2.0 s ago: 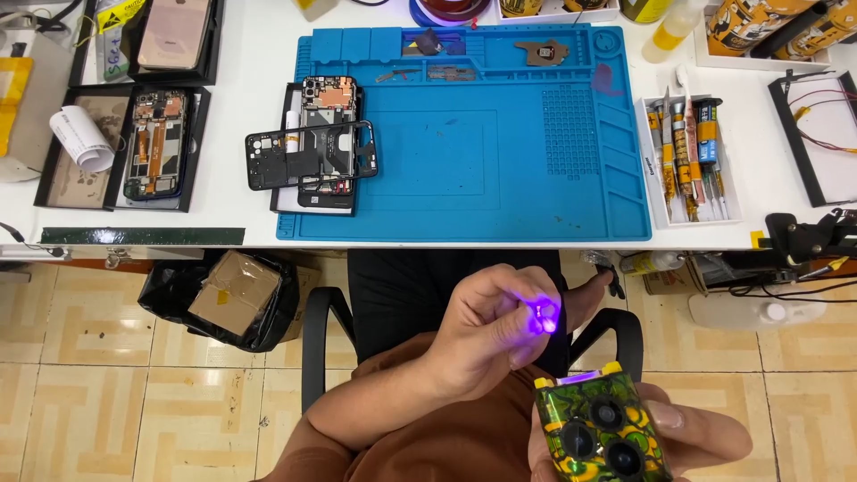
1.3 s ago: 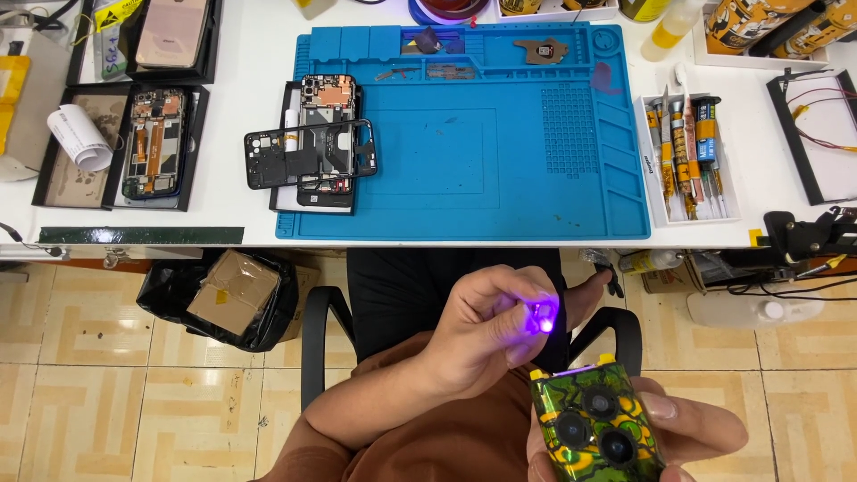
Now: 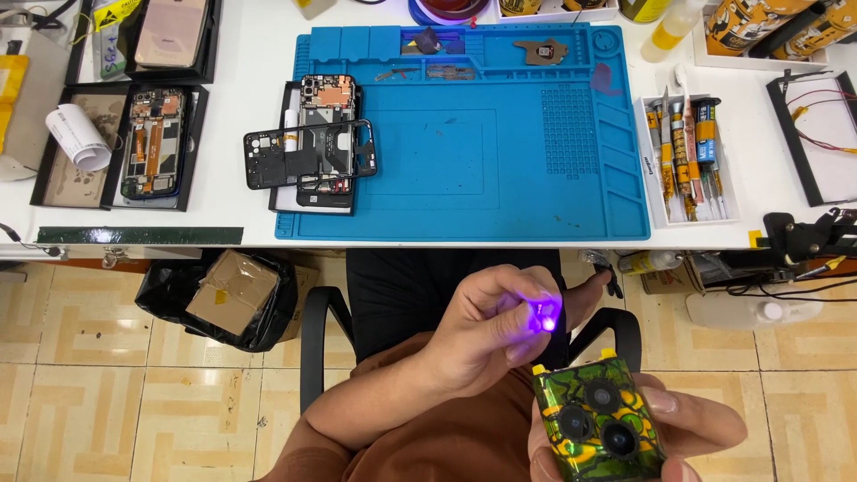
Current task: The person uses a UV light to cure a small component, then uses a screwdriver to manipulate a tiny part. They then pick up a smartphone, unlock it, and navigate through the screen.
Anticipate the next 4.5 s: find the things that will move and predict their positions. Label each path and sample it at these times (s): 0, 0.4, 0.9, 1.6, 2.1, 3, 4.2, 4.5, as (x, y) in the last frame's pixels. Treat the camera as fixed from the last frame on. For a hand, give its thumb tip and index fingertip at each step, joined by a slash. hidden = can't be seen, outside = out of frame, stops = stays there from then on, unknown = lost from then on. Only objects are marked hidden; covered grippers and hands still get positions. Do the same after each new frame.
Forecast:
green and yellow UV lamp: (597, 418) (598, 412) (594, 409) (627, 413) (636, 373) (613, 90) (528, 101) (528, 101)
tiny phone component: (540, 311) (540, 310) (540, 309) (572, 331) (557, 318) (494, 273) (502, 340) (512, 356)
blue and black tool with green needle tip: (706, 139) (706, 139) (706, 139) (706, 139) (706, 139) (706, 139) (657, 384) (603, 382)
left hand: (535, 315)/(542, 304) (535, 315)/(541, 304) (535, 314)/(542, 303) (558, 332)/(564, 321) (543, 318)/(550, 307) (491, 275)/(501, 258) (493, 345)/(507, 332) (503, 359)/(516, 345)
right hand: (674, 450)/(664, 420) (668, 435)/(652, 420) (608, 415)/(642, 403) (702, 437)/(684, 421) (633, 401)/(726, 371) (569, 83)/(625, 35) (761, 432)/(782, 458) (690, 402)/(735, 416)

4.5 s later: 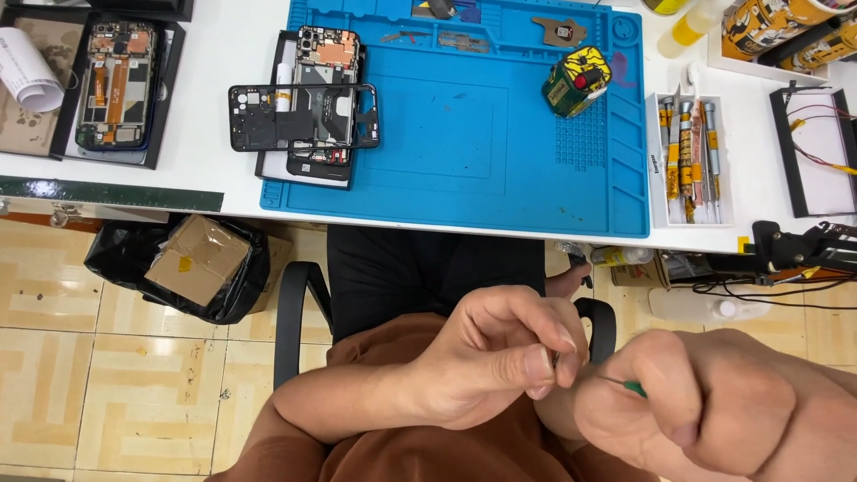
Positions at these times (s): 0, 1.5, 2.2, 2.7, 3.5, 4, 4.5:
tiny phone component: (553, 359) (592, 368) (595, 380) (600, 385) stops
blue and black tool with green needle tip: (637, 388) (655, 387) (649, 403) stops
left hand: (543, 362)/(559, 348) (584, 370)/(589, 348) (580, 380)/(598, 368) (590, 389)/(600, 370) (593, 391)/(602, 368) stops
right hand: (733, 415)/(770, 430) outside/(810, 468) (805, 461)/outside (835, 477)/(799, 462) (785, 444)/(795, 454) (769, 436)/(789, 460) (777, 440)/(801, 464)

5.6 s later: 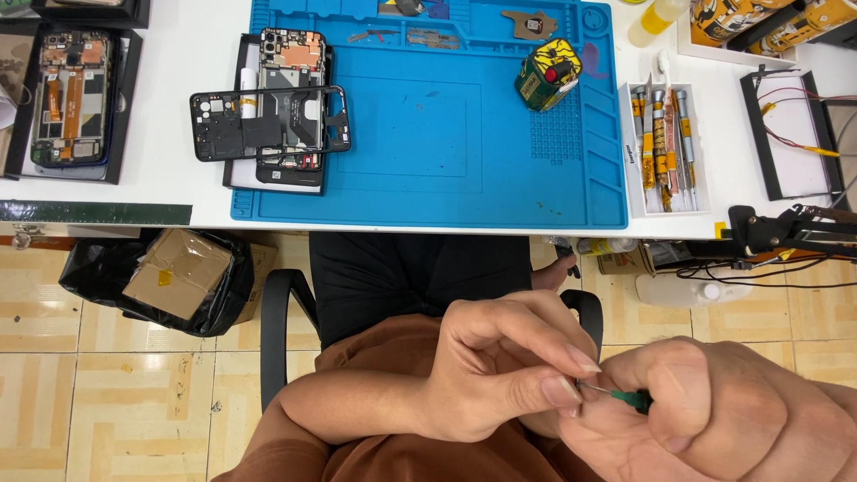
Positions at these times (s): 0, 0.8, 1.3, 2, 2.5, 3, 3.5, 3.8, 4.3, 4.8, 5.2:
tiny phone component: (578, 384) (579, 381) (579, 379) (574, 368) (570, 363) (570, 368) (572, 366) (569, 365) (571, 371) (579, 371) (577, 364)
left hand: (568, 391)/(576, 367) (568, 390)/(575, 366) (570, 386)/(575, 362) (568, 377)/(574, 353) (563, 374)/(570, 345) (564, 377)/(571, 346) (565, 376)/(568, 349) (561, 373)/(563, 344) (565, 371)/(559, 333) (570, 376)/(551, 332) (569, 371)/(547, 330)
right hand: (735, 436)/(769, 439) (740, 437)/(775, 454) (755, 447)/(768, 436) (777, 427)/(770, 450) (787, 447)/(766, 453) (783, 418)/(770, 441) (781, 421)/(773, 448) (763, 421)/(760, 446) (748, 431)/(766, 463) (733, 408)/(756, 439) (749, 410)/(757, 436)

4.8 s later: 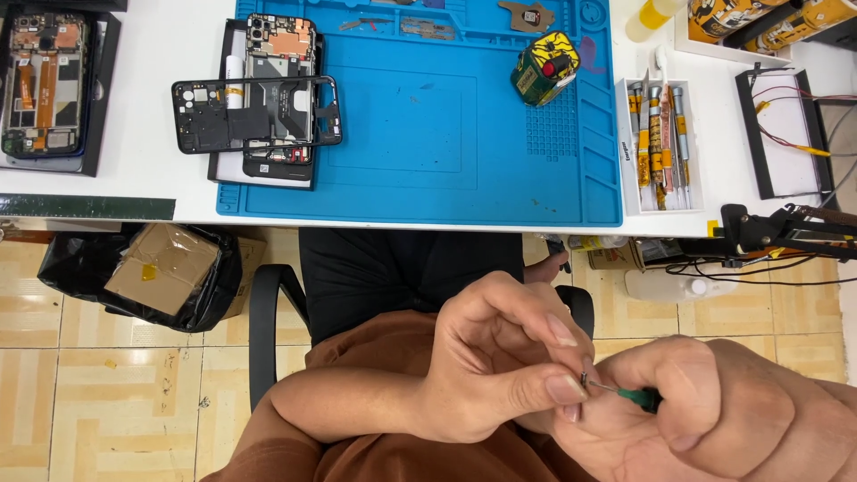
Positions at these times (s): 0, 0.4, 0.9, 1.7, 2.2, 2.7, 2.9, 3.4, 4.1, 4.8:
green and yellow UV lamp: (545, 70) (545, 70) (545, 70) (545, 70) (545, 70) (545, 70) (604, 66) (566, 61) (532, 132) (565, 219)
tiny phone component: (584, 380) (581, 373) (582, 371) (581, 352) (494, 238) (441, 169) (449, 173) (448, 171) (460, 122) (517, 173)
blue and black tool with green needle tip: (643, 398) (645, 392) (670, 381) (669, 388) (767, 299) (698, 146) (681, 109) stops
left hand: (575, 385)/(556, 340) (573, 380)/(551, 338) (571, 376)/(558, 338) (573, 357)/(574, 328) (540, 308)/(541, 280) (440, 181)/(438, 155) (443, 183)/(446, 161) (445, 183)/(446, 160) (455, 124)/(460, 117) (508, 171)/(506, 145)
right hand: (739, 418)/(760, 447) (756, 421)/(763, 446) (807, 445)/(769, 481) (764, 434)/(760, 459) outside (665, 70)/(704, 43) (556, 76)/(580, 16) (536, 81)/(559, 21) (513, 164)/(534, 117) (538, 247)/(611, 231)

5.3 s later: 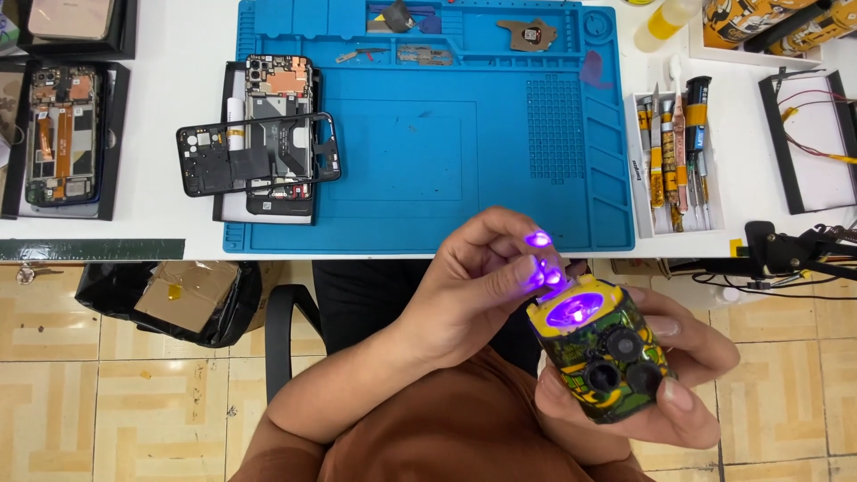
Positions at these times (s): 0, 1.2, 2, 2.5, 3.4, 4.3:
green and yellow UV lamp: (601, 348) (607, 336) (569, 144) stops
tiny phone component: (544, 268) (550, 251) (493, 230) (488, 236) (422, 145) (423, 139)
left hand: (531, 265)/(535, 245) (540, 249)/(535, 224) (480, 232)/(456, 217) (475, 241)/(452, 226) (402, 182)/(400, 143) (400, 182)/(412, 134)
right hand: (557, 363)/(671, 399) (572, 370)/(691, 366) (517, 217)/(511, 202) (500, 233)/(490, 230) (431, 144)/(434, 139) (437, 142)/(434, 139)

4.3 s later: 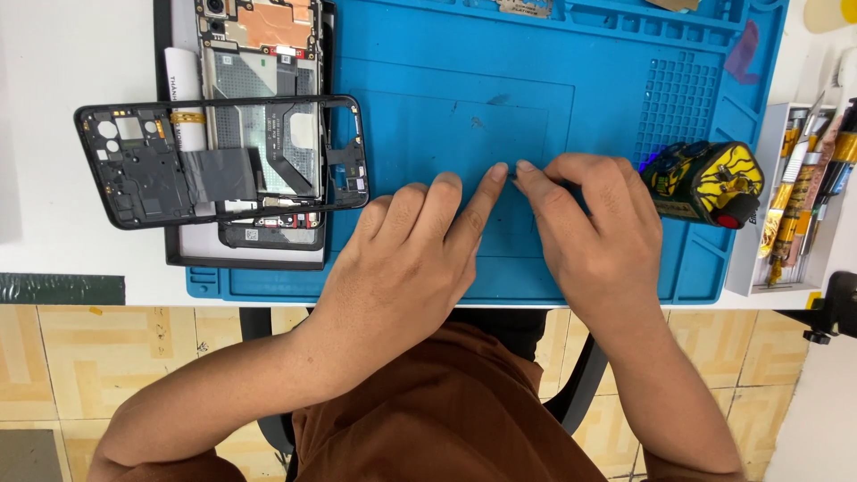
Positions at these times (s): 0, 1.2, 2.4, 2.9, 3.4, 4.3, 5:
green and yellow UV lamp: (704, 185) (614, 189) (471, 383) (686, 181) (526, 181) (521, 141) (521, 141)
left hand: (466, 229)/(499, 164) (425, 324)/(431, 300) unknown
right hand: (526, 168)/(527, 169) (585, 216)/(680, 134) unknown

